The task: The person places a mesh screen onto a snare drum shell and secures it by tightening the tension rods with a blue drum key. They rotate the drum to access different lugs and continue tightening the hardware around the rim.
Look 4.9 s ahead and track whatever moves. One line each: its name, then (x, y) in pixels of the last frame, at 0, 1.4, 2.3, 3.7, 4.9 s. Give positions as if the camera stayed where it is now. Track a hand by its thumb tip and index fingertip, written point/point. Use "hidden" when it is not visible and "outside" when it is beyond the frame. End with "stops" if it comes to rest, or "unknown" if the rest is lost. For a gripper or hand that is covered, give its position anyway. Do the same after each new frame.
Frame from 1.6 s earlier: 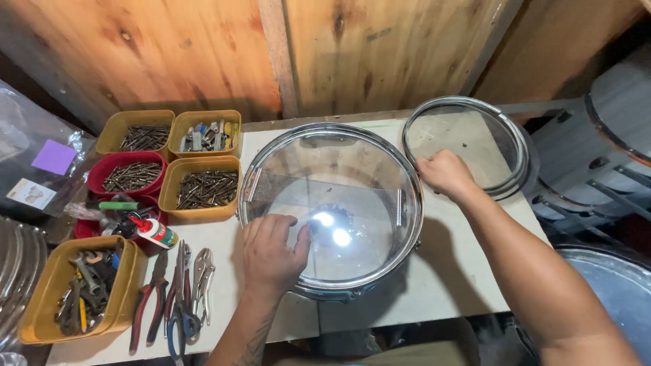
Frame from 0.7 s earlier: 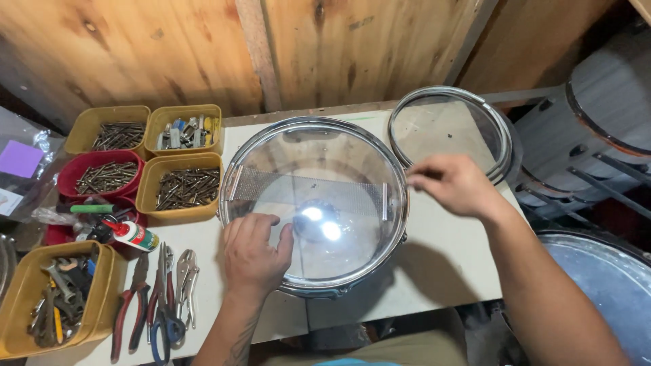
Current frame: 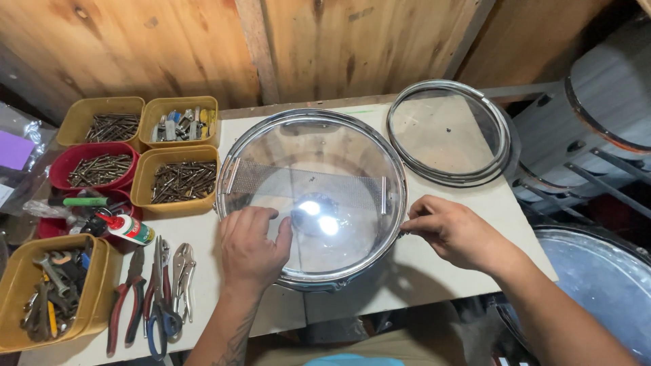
left hand: (288, 219)/(276, 218) (289, 219)/(275, 217) (287, 218)/(275, 216) (279, 222)/(270, 220) (276, 280)/(257, 255)
right hand: (415, 229)/(406, 231) (412, 235)/(404, 219) (419, 236)/(399, 215) (407, 207)/(408, 230) (406, 236)/(404, 221)

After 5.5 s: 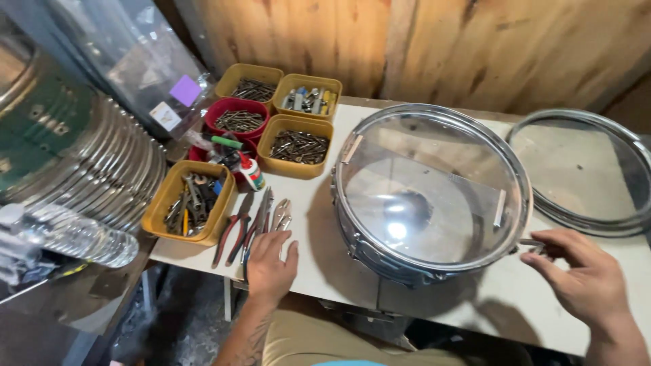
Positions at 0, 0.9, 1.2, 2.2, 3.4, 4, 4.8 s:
hex key set in blue holder: (217, 187) (203, 176) (236, 178) (340, 245) (352, 254) (358, 259) (361, 253)
small metal drum key: (532, 244) (496, 258) hidden hidden hidden hidden hidden
left hand: (293, 241)/(290, 233) (201, 178)/(190, 166) (238, 187)/(231, 182) (341, 251)/(332, 252) (358, 268)/(342, 254) (366, 272)/(350, 256) (360, 265)/(345, 259)
right hand: (525, 258)/(532, 236) (507, 241)/(506, 257) (395, 256)/(391, 253) (362, 258)/(361, 240) (364, 261)/(366, 239) (371, 256)/(366, 243) (380, 251)/(379, 251)

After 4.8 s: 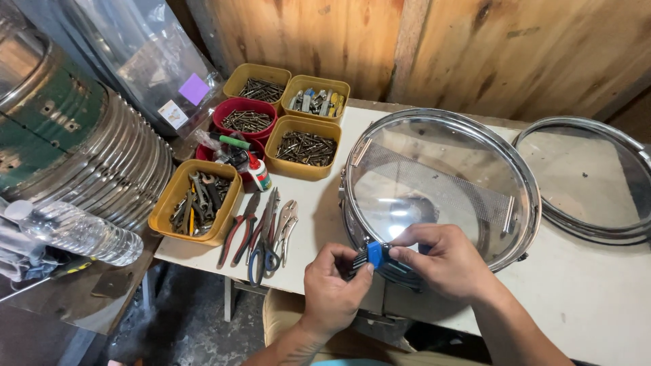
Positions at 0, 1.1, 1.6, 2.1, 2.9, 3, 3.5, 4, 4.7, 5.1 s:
hex key set in blue holder: (374, 254) (361, 267) (361, 269) (368, 274) (272, 217) (216, 192) (222, 196) stops
L-shaped hex key: hidden hidden hidden hidden (420, 244) (423, 244) (458, 271) (453, 287) stops
left hand: (370, 266)/(356, 259) (370, 264)/(372, 255) (369, 267)/(372, 259) (376, 272)/(376, 260) (262, 205)/(262, 202) (218, 187)/(215, 181) (401, 269)/(401, 260) (447, 301)/(442, 293) (437, 294)/(442, 288) (441, 298)/(443, 298)
right hand: (391, 253)/(390, 252) (380, 267)/(377, 260) (388, 270)/(380, 267) (385, 273)/(388, 272) (443, 233)/(438, 231) (446, 233)/(444, 232) (471, 256)/(469, 252) (469, 288)/(466, 283) (539, 268)/(538, 264) (549, 220)/(549, 219)

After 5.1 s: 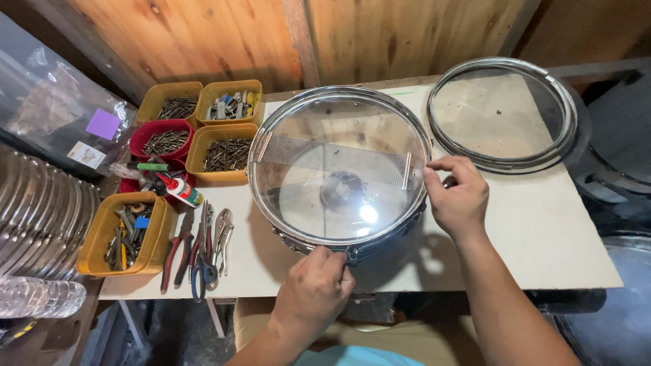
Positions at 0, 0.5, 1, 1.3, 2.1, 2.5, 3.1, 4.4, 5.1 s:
L-shaped hex key: (345, 257) (349, 256) (346, 251) (347, 249) (347, 241) (360, 232) (351, 259) hidden (318, 253)
left hand: (339, 268)/(339, 268) (342, 271)/(341, 271) (328, 273)/(337, 256) (335, 279)/(342, 255) (334, 237)/(334, 232) (363, 243)/(370, 222) (358, 285)/(354, 272) (400, 267)/(394, 254) (328, 264)/(313, 246)
right hand: (429, 168)/(428, 167) (387, 161)/(389, 155) (383, 167)/(387, 160) stops

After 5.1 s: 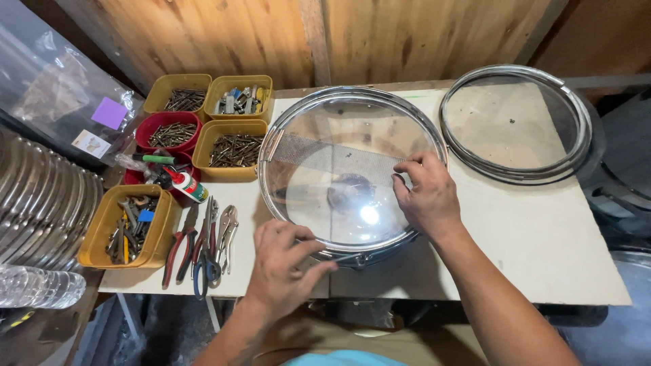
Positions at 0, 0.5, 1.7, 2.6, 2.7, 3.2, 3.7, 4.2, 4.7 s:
L-shaped hex key: (328, 256) hidden hidden hidden hidden hidden (311, 282) (272, 218) (282, 230)
left hand: (337, 268)/(323, 249) (368, 237)/(368, 228) (342, 274)/(346, 247) (335, 265)/(335, 249) (320, 269)/(318, 259) (333, 314)/(325, 317) (306, 288)/(304, 285) (271, 225)/(273, 218) (276, 230)/(279, 234)
right hand: (395, 176)/(397, 168) (395, 177)/(398, 171) (396, 175)/(396, 167) (399, 172)/(402, 165) (406, 182)/(404, 172) (334, 338)/(318, 287) (328, 312)/(319, 274) (392, 181)/(393, 173) (396, 174)/(397, 167)

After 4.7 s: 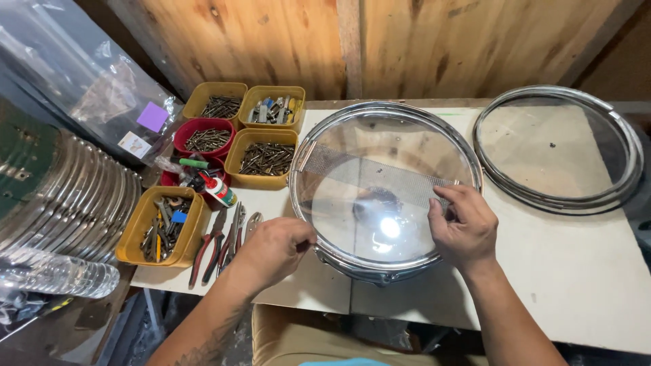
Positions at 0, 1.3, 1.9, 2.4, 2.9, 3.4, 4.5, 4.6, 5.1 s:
snare drum with clear head: (386, 191) (404, 166) stops
small metal drum key: hidden (432, 231) (432, 233) (432, 235) (431, 235) (429, 235) (431, 233) (434, 237) (419, 240)
left hand: (307, 244)/(310, 248) (396, 229)/(368, 221) (401, 229)/(383, 221) (361, 214)/(351, 196) stops
right hand: (433, 197)/(435, 189) (427, 238)/(431, 228) (426, 218)/(455, 239) (431, 248)/(434, 229) (419, 221)/(447, 239) (441, 247)/(432, 229) (441, 229)/(438, 222) (437, 236)/(429, 229) (426, 236)/(444, 237)

